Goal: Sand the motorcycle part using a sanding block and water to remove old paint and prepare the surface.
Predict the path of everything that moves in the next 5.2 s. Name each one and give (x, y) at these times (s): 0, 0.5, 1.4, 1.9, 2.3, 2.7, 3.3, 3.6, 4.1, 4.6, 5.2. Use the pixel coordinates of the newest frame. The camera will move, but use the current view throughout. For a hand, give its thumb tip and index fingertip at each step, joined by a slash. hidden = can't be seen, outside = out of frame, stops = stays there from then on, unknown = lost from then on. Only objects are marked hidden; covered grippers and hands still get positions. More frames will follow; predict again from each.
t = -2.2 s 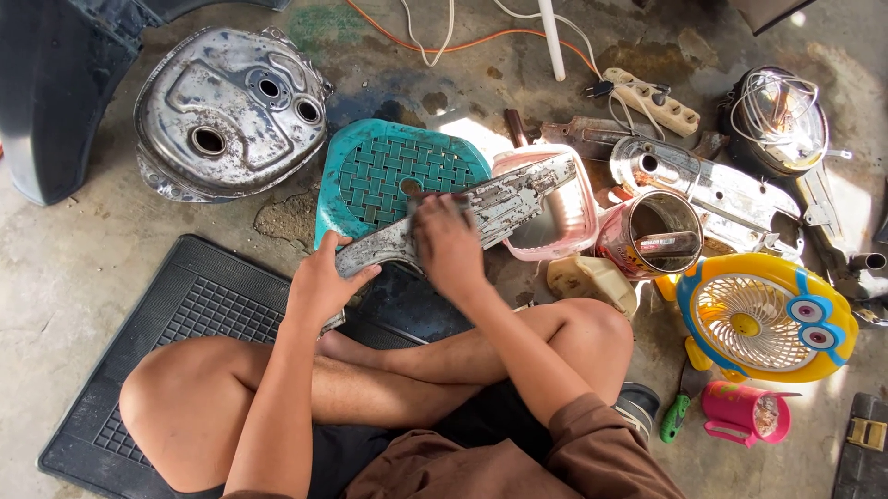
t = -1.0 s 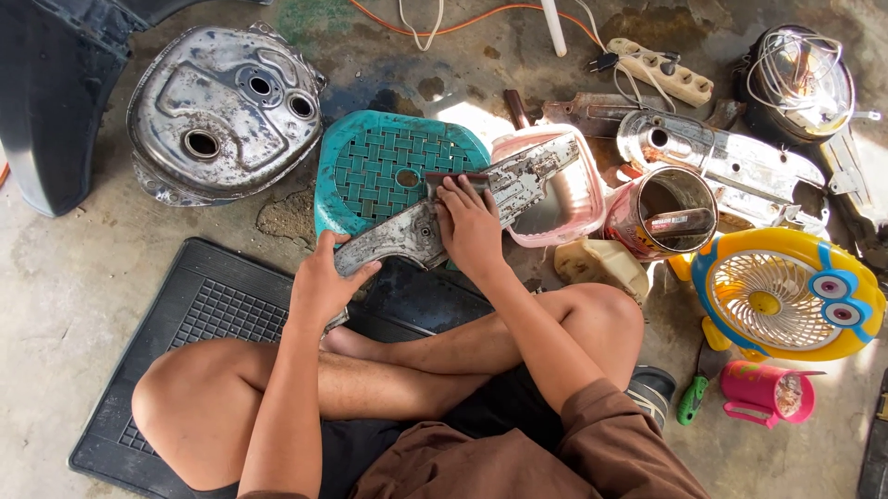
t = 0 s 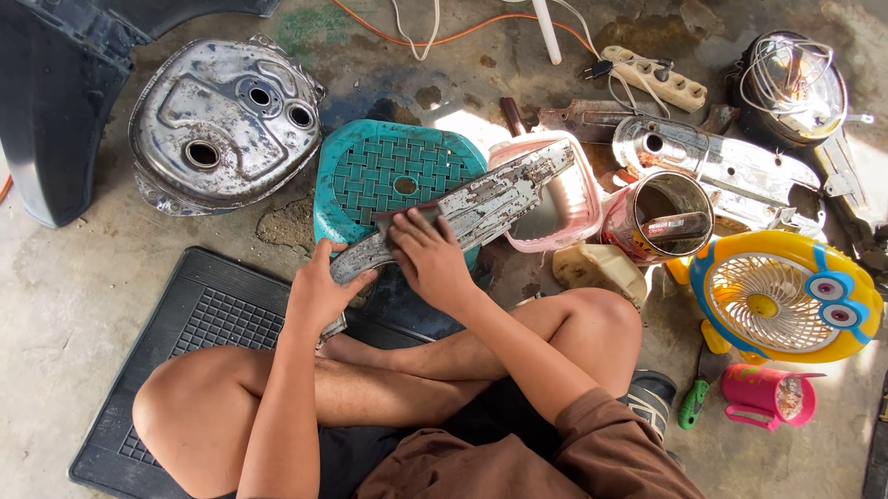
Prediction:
dark reddish sanding block: (408, 220) (430, 203) (451, 189) (428, 206) (433, 200) (448, 197) (397, 222) (454, 188) (434, 198) (414, 214) (405, 217)
right hand: (390, 251)/(388, 231) (412, 229)/(410, 212) (432, 216)/(431, 198) (407, 234)/(405, 216) (410, 231)/(409, 211) (422, 224)/(424, 204) (384, 252)/(377, 234) (431, 214)/(432, 199) (413, 225)/(413, 209) (395, 245)/(392, 228) (391, 252)/(388, 237)

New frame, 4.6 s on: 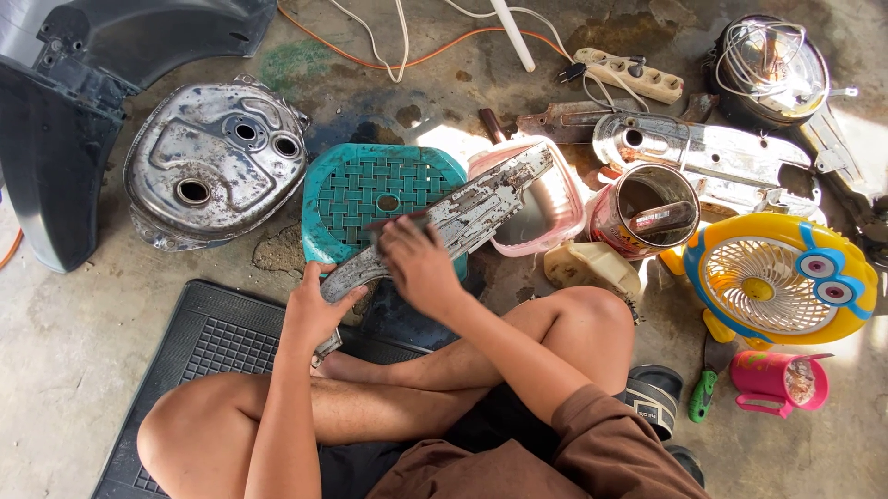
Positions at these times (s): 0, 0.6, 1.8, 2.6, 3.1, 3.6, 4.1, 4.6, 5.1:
dark reddish sanding block: (400, 229) (392, 232) (388, 237) (389, 237) (392, 231) (420, 210) (425, 207) (405, 223) (392, 233)
right hand: (384, 260)/(380, 244) (381, 267)/(377, 253) (374, 269)/(370, 250) (372, 270)/(369, 251) (380, 261)/(375, 246) (403, 238)/(401, 221) (405, 237)/(406, 218) (389, 252)/(387, 233) (380, 263)/(375, 247)

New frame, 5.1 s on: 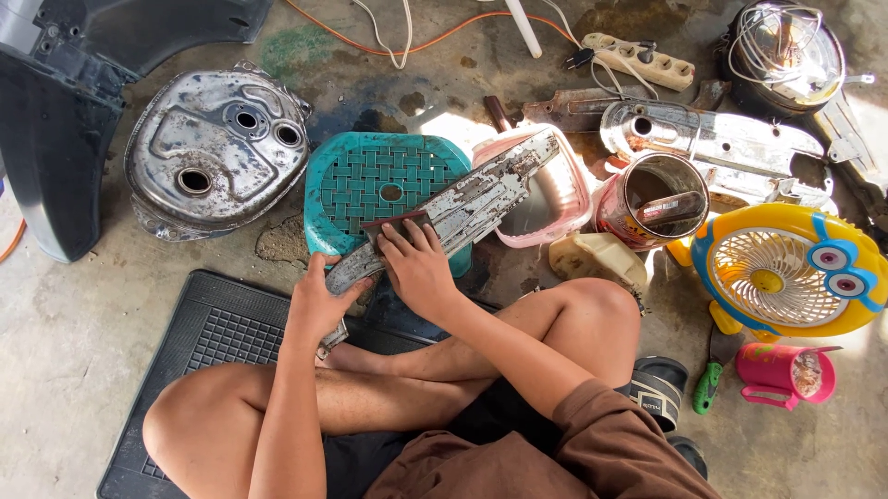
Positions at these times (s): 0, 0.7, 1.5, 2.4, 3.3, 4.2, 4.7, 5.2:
long metal chain guard with peeling paint: (443, 216) (442, 217) (443, 216) (443, 215) (423, 214) (446, 215) (458, 206) (452, 203)
dark reddish sanding block: (397, 226) (429, 204) (430, 199) (413, 215) (399, 213) (457, 173) (433, 203) (429, 199)
left hand: (370, 281)/(335, 262) (367, 282)/(335, 264) (366, 281)/(335, 263) (366, 280)/(333, 263) (345, 287)/(333, 246) (370, 279)/(342, 243) (381, 267)/(354, 233) (387, 276)/(352, 253)
right hand: (385, 256)/(380, 240) (411, 234)/(410, 216) (410, 229)/(410, 211) (398, 246)/(395, 226) (389, 247)/(383, 225) (438, 199)/(437, 182) (418, 232)/(414, 215) (418, 229)/(415, 212)

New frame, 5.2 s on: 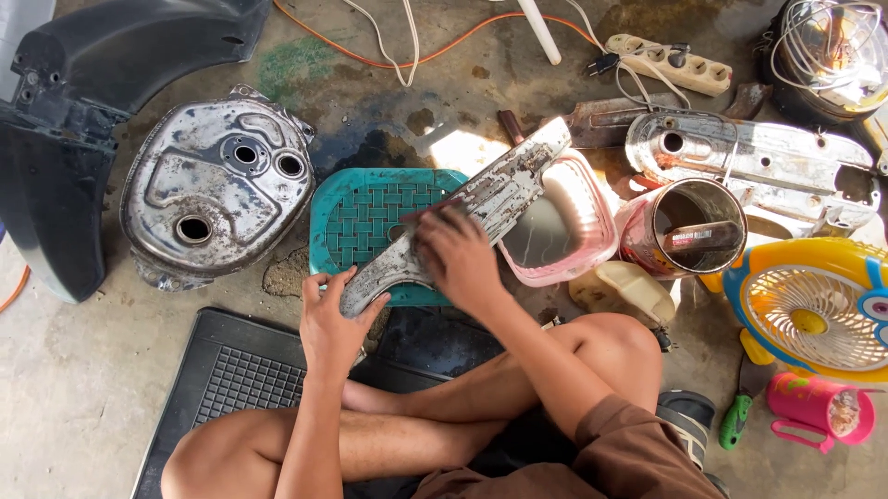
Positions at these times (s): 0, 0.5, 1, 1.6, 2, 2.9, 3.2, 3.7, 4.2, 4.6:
dark reddish sanding block: (431, 218) (451, 206) (446, 207) (456, 200) (457, 200) (457, 200) (455, 201) (445, 207) stops
right hand: (420, 249)/(417, 232) (436, 236)/(432, 215) (433, 240)/(428, 220) (440, 228)/(436, 212) (440, 227)/(436, 211) (439, 228)/(435, 210) (435, 232)/(434, 212) (428, 238)/(424, 220) stops

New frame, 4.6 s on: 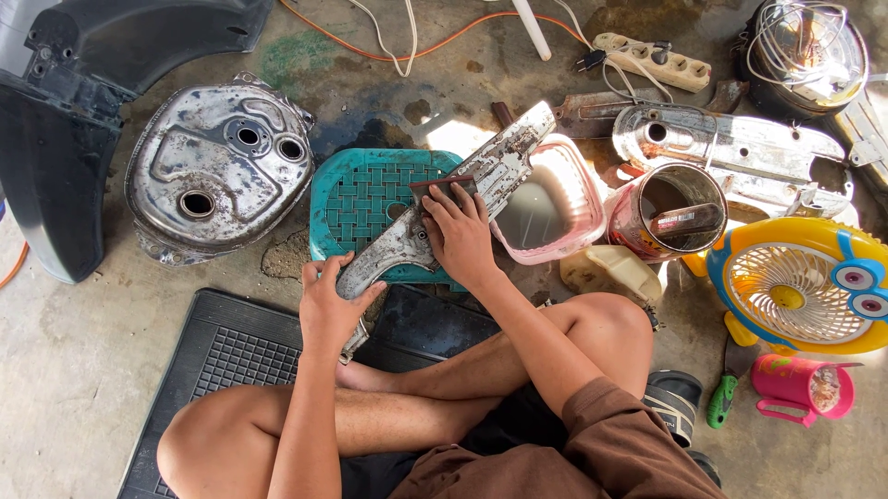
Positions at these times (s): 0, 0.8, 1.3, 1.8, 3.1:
dark reddish sanding block: (443, 189) (442, 189) (448, 182) (411, 211) (418, 205)
right hand: (427, 218)/(423, 201) (427, 218)/(423, 201) (432, 212)/(430, 196) (398, 243)/(394, 226) (402, 238)/(405, 228)

